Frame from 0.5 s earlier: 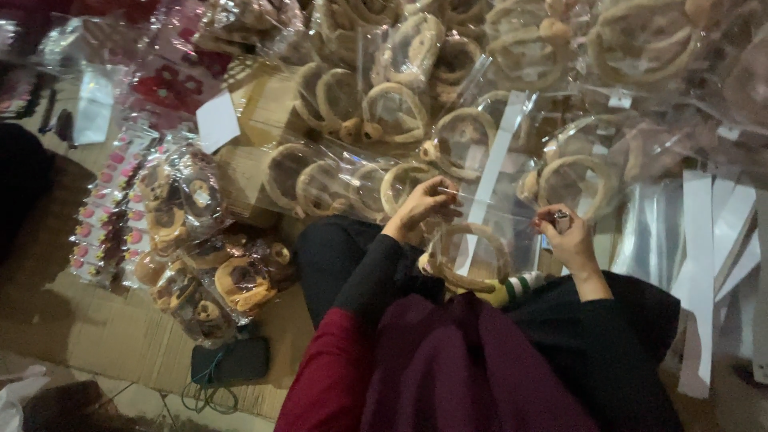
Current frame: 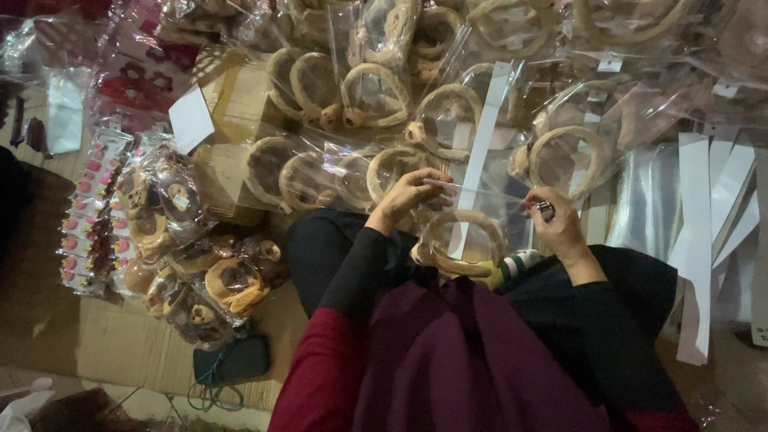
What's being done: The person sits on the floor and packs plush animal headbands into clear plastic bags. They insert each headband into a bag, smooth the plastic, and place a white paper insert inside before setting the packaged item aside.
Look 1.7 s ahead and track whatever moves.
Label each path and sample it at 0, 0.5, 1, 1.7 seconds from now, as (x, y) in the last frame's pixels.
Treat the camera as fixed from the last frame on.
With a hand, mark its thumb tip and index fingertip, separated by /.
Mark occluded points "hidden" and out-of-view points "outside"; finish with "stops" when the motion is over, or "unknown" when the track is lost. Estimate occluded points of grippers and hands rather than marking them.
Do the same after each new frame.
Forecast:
small metal stapler: (546, 211) (533, 217) (542, 210) (524, 222)
left hand: (442, 189)/(449, 180) (436, 193)/(451, 186) (444, 196)/(452, 184) (440, 207)/(448, 198)
right hand: (531, 206)/(525, 197) (529, 214)/(517, 204) (520, 214)/(521, 199) (515, 223)/(509, 211)

